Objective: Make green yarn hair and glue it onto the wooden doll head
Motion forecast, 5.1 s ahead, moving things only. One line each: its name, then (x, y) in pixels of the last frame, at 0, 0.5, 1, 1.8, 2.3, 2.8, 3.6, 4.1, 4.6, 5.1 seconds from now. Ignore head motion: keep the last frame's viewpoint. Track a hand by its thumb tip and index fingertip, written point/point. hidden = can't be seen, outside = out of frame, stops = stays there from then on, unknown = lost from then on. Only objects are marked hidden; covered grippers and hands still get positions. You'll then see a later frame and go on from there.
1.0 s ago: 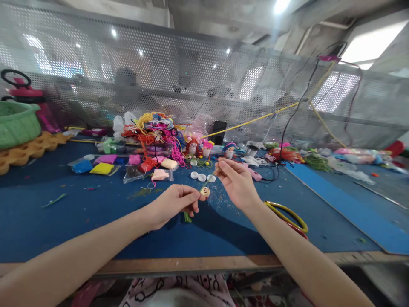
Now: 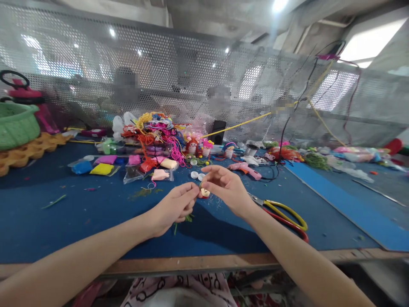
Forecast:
scissors with red and yellow handles: (272, 211) (266, 208) (257, 212) (235, 224) (260, 201) (260, 206) (263, 209) stops
bundle of green yarn: (189, 217) (189, 217) (189, 217) (189, 217) (189, 217) (189, 217) (184, 177) (172, 181) (171, 187) (171, 183)
single green yarn strand: (176, 227) (172, 224) (171, 216) (171, 215) (171, 214) (172, 206) (177, 201) (181, 206) stops
left hand: (201, 186)/(199, 198) (195, 180)/(196, 189) (192, 177)/(194, 179) (188, 177)/(192, 177) (191, 177)/(193, 180) (180, 176)/(184, 177) (166, 177)/(165, 175) (177, 174)/(183, 170) (182, 175)/(185, 169) (185, 174)/(187, 170)
right hand: (204, 182)/(202, 170) (274, 215)/(274, 218) (254, 201)/(255, 237) (239, 207)/(235, 254) (256, 190)/(260, 220) (255, 200)/(258, 200) (193, 181)/(197, 192) (184, 186)/(185, 195) (183, 189)/(190, 203) (187, 182)/(190, 190)

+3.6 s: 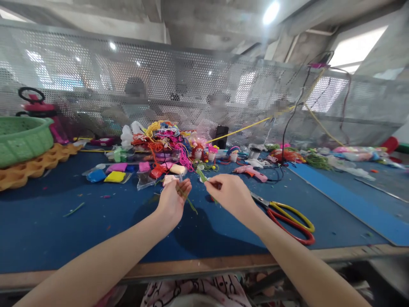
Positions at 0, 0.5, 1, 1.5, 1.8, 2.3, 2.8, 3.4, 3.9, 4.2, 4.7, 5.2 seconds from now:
bundle of green yarn: (204, 181) (194, 185) (195, 190) (199, 186) (204, 184) (203, 189) (204, 190) (215, 189) (208, 185) (208, 186) stops
single green yarn strand: (191, 205) (196, 209) (197, 209) (198, 209) (199, 209) (196, 212) (192, 206) (188, 199) (196, 210) stops
left hand: (179, 181)/(179, 180) (190, 178)/(195, 174) (195, 179)/(197, 173) (200, 178)/(201, 175) (199, 178)/(198, 184) (207, 185)/(208, 187) (211, 188)/(214, 189) (189, 173)/(190, 174) (206, 183)/(202, 182) (208, 186)/(204, 188) stops
right hand: (206, 184)/(210, 195) (198, 190)/(199, 198) (198, 193)/(205, 205) (202, 186)/(205, 193) (208, 189)/(209, 195) (208, 190)/(208, 189) (211, 187)/(207, 187) (217, 186)/(215, 191) (210, 187)/(206, 189) (210, 187)/(207, 189) (210, 186)/(208, 190) (212, 184)/(210, 189)

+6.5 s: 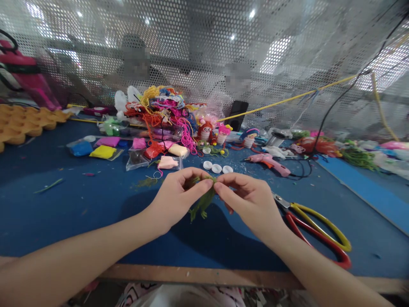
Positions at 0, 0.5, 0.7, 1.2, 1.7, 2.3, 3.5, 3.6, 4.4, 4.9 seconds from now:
bundle of green yarn: (206, 200) (203, 200) (205, 201) (208, 201) (209, 201) (209, 200) (206, 212) (206, 213) (205, 206) (205, 194)
left hand: (213, 180)/(210, 183) (216, 183)/(212, 183) (215, 179)/(212, 183) (217, 181)/(212, 184) (215, 179)/(213, 183) (216, 182)/(212, 182) (220, 198)/(211, 204) (221, 200)/(206, 204) (225, 209)/(209, 185) (210, 191)/(212, 204)
right hand: (215, 185)/(213, 189) (215, 186)/(213, 191) (216, 183)/(213, 186) (215, 183)/(213, 185) (216, 182)/(211, 178) (215, 182)/(213, 184) (213, 196)/(203, 183) (213, 197)/(204, 186) (213, 198)/(208, 196) (220, 182)/(216, 186)

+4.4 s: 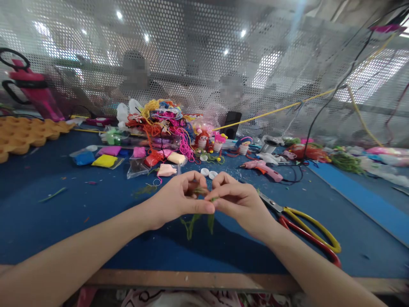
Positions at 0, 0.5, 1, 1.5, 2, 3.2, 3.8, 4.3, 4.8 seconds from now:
bundle of green yarn: (201, 209) (201, 199) (228, 225) (209, 205) (206, 205) (213, 180) (199, 186) (192, 194) (187, 211)
left hand: (219, 211)/(205, 190) (206, 196)/(208, 208) (193, 177)/(199, 177) (205, 179)/(204, 179) (213, 190)/(206, 185) (198, 180)/(198, 189) (203, 182)/(207, 196) (198, 178)/(198, 191) (194, 187)/(196, 193)
right hand: (208, 201)/(204, 200) (214, 187)/(211, 190) (223, 189)/(220, 195) (215, 190)/(213, 192) (212, 190)/(209, 190) (242, 165)/(239, 170) (201, 222)/(193, 225) (194, 240)/(185, 246) (294, 221)/(296, 227)

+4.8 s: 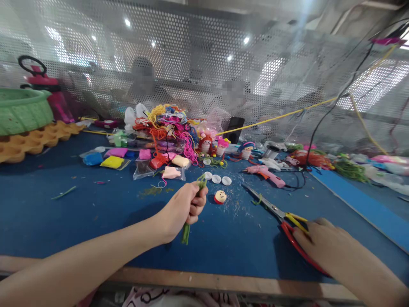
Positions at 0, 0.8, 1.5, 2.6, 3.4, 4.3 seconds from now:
scissors with red and yellow handles: (288, 222) (300, 214) (295, 217) (244, 223) (256, 233) (264, 238)
bundle of green yarn: (192, 213) (199, 198) (196, 210) (207, 186) (208, 184) hidden
left hand: (199, 190)/(201, 196) (202, 183)/(196, 199) (206, 179)/(204, 194) (210, 189)/(211, 201) (202, 185)/(206, 195) (203, 184)/(205, 196)
right hand: (296, 227)/(298, 234) (295, 217)/(297, 216) (281, 225)/(294, 222) (228, 235)/(248, 232) (241, 242)/(260, 244) (246, 246)/(269, 256)

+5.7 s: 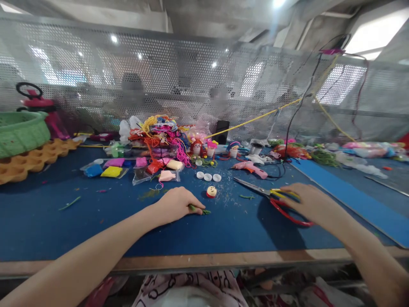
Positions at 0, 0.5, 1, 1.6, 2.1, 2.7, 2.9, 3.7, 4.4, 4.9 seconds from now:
scissors with red and yellow handles: (273, 196) (294, 199) stops
bundle of green yarn: (194, 208) (194, 203) (196, 197) (179, 197) (179, 191) (182, 194) (182, 194) (182, 194) (182, 194) (209, 187)
left hand: (199, 211)/(205, 209) (201, 209)/(203, 210) (206, 199)/(205, 202) (184, 177)/(185, 174) (181, 171)/(188, 174) (177, 167)/(183, 164) (177, 167)/(182, 164) (177, 160)/(177, 163) (177, 163)/(176, 164) (214, 194)/(217, 180)
right hand: (277, 191)/(276, 191) (248, 191)/(246, 197) (207, 202)/(205, 208) (196, 204)/(195, 210) (339, 265)/(323, 256) (202, 166)/(206, 166) (203, 164)/(204, 165) (207, 170)/(209, 178) (256, 143)/(260, 159) (225, 141)/(224, 154)

